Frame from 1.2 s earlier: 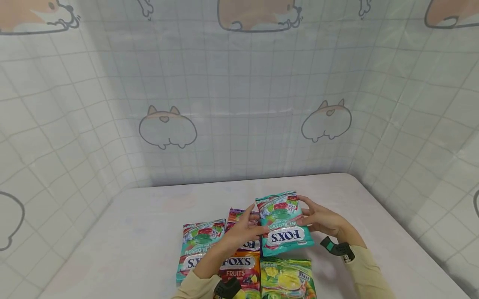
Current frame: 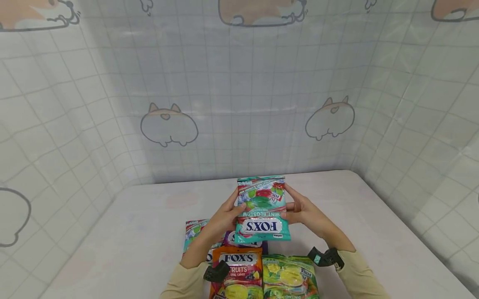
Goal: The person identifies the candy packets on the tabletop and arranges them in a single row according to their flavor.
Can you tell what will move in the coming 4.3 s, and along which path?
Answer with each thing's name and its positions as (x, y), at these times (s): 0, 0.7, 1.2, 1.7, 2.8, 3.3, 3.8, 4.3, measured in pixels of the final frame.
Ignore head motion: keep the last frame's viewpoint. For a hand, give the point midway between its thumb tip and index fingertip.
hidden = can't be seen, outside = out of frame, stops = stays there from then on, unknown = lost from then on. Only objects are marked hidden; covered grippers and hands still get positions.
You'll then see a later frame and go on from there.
teal Fox's Mint Blossom candy packet: (262, 209) (248, 214) (212, 215) (186, 210) (161, 217) stops
left hand: (236, 195) (225, 199) (190, 208) (159, 209) (139, 217) (142, 220) (146, 218) (172, 224)
right hand: (275, 198) (257, 210) (223, 217) (195, 211) (167, 223) (168, 222) (168, 222) (204, 222)

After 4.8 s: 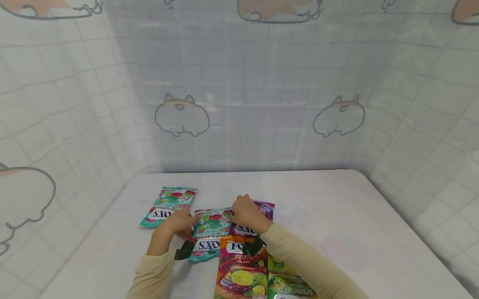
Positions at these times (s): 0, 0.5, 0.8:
left hand: (188, 223) (189, 221) (184, 209)
right hand: (227, 222) (223, 220) (219, 211)

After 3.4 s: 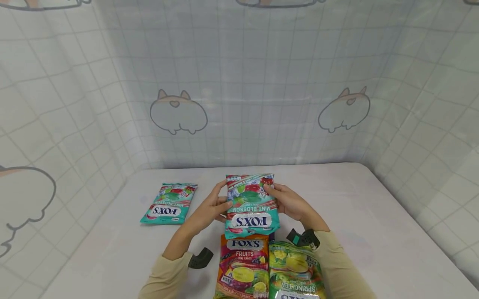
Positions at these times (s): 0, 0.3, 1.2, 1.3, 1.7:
teal Fox's Mint Blossom candy packet: (251, 205) (251, 206) (242, 212) (241, 213) (222, 208)
left hand: (223, 191) (223, 193) (216, 204) (214, 205) (198, 202)
right hand: (256, 188) (255, 188) (246, 208) (245, 211) (228, 211)

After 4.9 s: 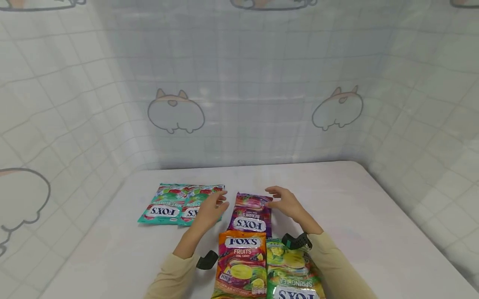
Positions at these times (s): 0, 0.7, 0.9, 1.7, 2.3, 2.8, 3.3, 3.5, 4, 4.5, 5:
purple Fox's Berries candy packet: (251, 215) (252, 215) (252, 215) (252, 215) (251, 215) (251, 206) (250, 201) stops
left hand: (220, 200) (228, 213) (229, 214) (229, 215) (229, 213) (227, 203) (224, 195) stops
right hand: (259, 197) (265, 213) (263, 212) (260, 211) (259, 210) (259, 204) (260, 197) (261, 196) stops

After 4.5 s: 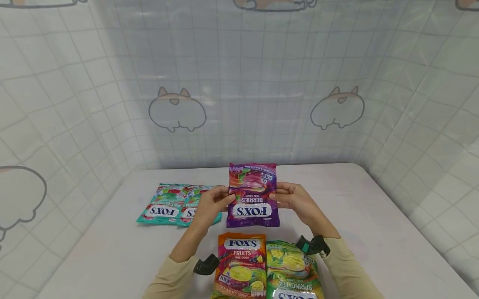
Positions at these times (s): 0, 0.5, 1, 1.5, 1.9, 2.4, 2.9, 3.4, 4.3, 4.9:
purple Fox's Berries candy packet: (252, 195) (253, 196) (254, 199) (252, 206) (246, 211) (240, 205) stops
left hand: (227, 195) (227, 196) (228, 198) (227, 205) (222, 210) (215, 199) (218, 204) (216, 207) (217, 202) (213, 236)
right hand: (264, 191) (264, 191) (264, 195) (262, 201) (255, 206) (248, 204) (244, 204) (245, 201) (246, 203) (260, 237)

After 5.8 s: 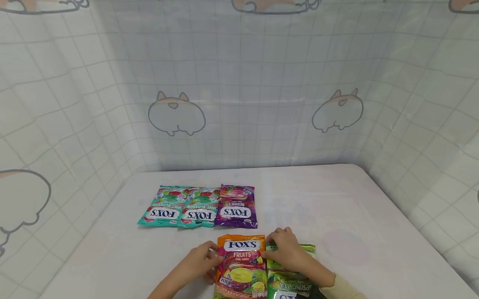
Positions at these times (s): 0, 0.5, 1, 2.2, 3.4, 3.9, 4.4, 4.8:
orange Fox's Fruits candy packet: (241, 267) (240, 262) (237, 248) (247, 216) (249, 219) (249, 219) (252, 221) (264, 216)
left hand: (215, 258) (214, 253) (211, 241) (219, 211) (222, 217) (222, 218) (225, 223) (237, 215)
right hand: (256, 253) (251, 246) (251, 235) (260, 215) (261, 218) (260, 217) (262, 219) (273, 216)

